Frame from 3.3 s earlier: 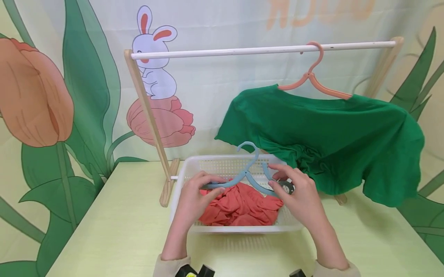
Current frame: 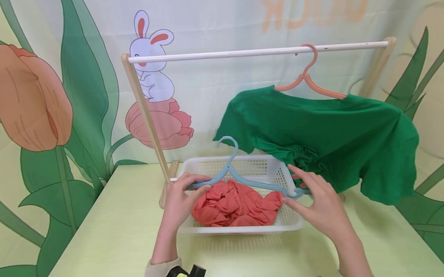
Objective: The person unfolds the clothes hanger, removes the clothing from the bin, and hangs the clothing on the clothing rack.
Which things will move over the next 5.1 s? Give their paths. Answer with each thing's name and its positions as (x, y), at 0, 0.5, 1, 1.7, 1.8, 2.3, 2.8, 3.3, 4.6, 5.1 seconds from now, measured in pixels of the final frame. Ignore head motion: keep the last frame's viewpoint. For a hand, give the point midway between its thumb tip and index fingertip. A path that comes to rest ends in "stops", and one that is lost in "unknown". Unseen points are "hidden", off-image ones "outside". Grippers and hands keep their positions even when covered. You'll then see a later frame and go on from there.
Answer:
light blue folding hanger: (228, 166) (234, 169) (234, 175) (239, 171) (239, 170) (241, 173) (242, 173) (250, 165) (247, 162) (252, 159)
left hand: (211, 180) (217, 182) (208, 184) (198, 175) (196, 174) (194, 168) (192, 173) (196, 180) (194, 183) (197, 179)
right hand: (280, 179) (278, 189) (280, 191) (286, 189) (287, 189) (288, 190) (291, 189) (297, 185) (289, 187) (283, 179)

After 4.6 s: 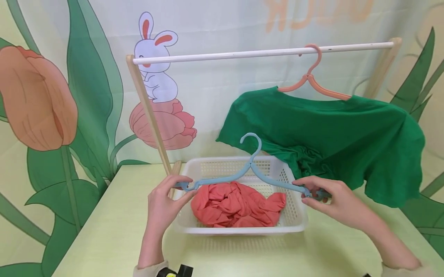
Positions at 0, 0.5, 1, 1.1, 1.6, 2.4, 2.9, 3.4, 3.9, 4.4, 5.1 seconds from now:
light blue folding hanger: (250, 162) (256, 160) (261, 152) (264, 152) (277, 143) (279, 144) (284, 140) (290, 135) (290, 136) (291, 138) (307, 120)
coral red T-shirt: (236, 206) (236, 206) (236, 206) (236, 206) (236, 206) (236, 206) (237, 205) (230, 199) (232, 203) (231, 203) (224, 179)
left hand: (197, 183) (200, 180) (206, 171) (207, 170) (215, 173) (220, 210) (209, 198) (193, 164) (202, 166) (205, 174) (202, 128)
right hand: (292, 189) (286, 180) (285, 171) (287, 171) (297, 166) (299, 165) (302, 163) (308, 158) (308, 159) (310, 159) (322, 147)

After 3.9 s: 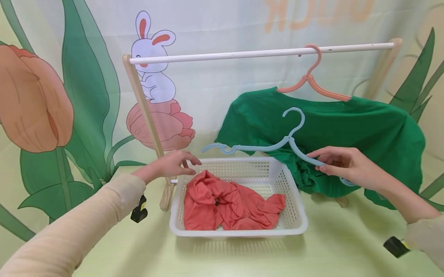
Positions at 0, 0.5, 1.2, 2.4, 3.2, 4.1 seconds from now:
light blue folding hanger: (289, 138) (291, 139) (307, 121) (302, 131) (300, 129) (311, 114)
coral red T-shirt: (230, 205) (230, 205) (222, 181) (228, 199) (223, 191) (208, 169)
left hand: (200, 167) (203, 176) (200, 129) (206, 196) (201, 155) (197, 103)
right hand: (307, 161) (310, 161) (322, 149) (318, 156) (316, 155) (327, 145)

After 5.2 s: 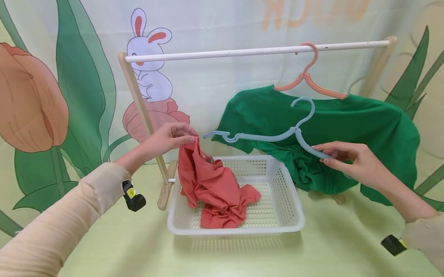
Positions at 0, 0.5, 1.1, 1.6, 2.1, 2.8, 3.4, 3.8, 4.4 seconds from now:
light blue folding hanger: (296, 129) (290, 131) (273, 137) (249, 141) (250, 128) (245, 121) (245, 119) (237, 118) (222, 116)
coral red T-shirt: (214, 188) (214, 188) (215, 190) (213, 184) (212, 178) (212, 174) (215, 173) (211, 173) (208, 173)
left hand: (198, 138) (197, 141) (209, 147) (224, 145) (220, 136) (214, 133) (212, 134) (212, 133) (201, 132)
right hand: (312, 154) (306, 155) (293, 157) (273, 160) (270, 151) (267, 144) (266, 142) (260, 140) (254, 143)

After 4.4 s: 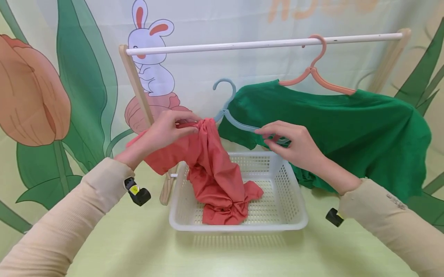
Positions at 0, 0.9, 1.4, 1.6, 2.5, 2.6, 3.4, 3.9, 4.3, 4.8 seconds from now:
light blue folding hanger: (225, 112) (215, 107) (212, 108) (208, 108) (196, 106) (197, 106) (193, 113) (195, 117) (206, 120) (218, 119)
coral red T-shirt: (210, 169) (210, 168) (209, 169) (208, 169) (210, 167) (210, 167) (217, 166) (224, 165) (228, 166) (229, 169)
left hand: (203, 127) (196, 126) (193, 127) (190, 128) (182, 127) (182, 127) (179, 132) (179, 136) (189, 136) (199, 135)
right hand: (258, 139) (233, 151) (226, 153) (228, 158) (250, 163) (252, 163) (273, 151) (282, 144) (284, 139) (270, 134)

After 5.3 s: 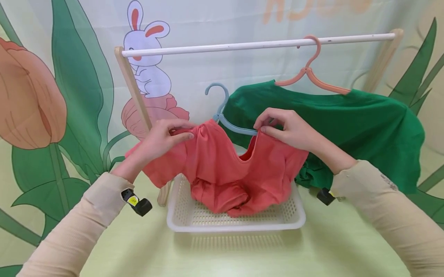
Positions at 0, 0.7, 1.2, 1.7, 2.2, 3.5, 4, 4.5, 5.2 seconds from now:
light blue folding hanger: (219, 115) (216, 115) (222, 111) (229, 107) (238, 102) (248, 97) (247, 98) (250, 96) (268, 73)
coral red T-shirt: (226, 169) (224, 168) (226, 165) (229, 164) (233, 163) (238, 161) (238, 162) (242, 160) (251, 147)
left hand: (199, 133) (197, 132) (197, 131) (192, 129) (183, 128) (174, 127) (173, 129) (172, 130) (171, 136)
right hand: (256, 130) (256, 135) (265, 130) (273, 127) (280, 124) (290, 121) (290, 122) (294, 119) (311, 102)

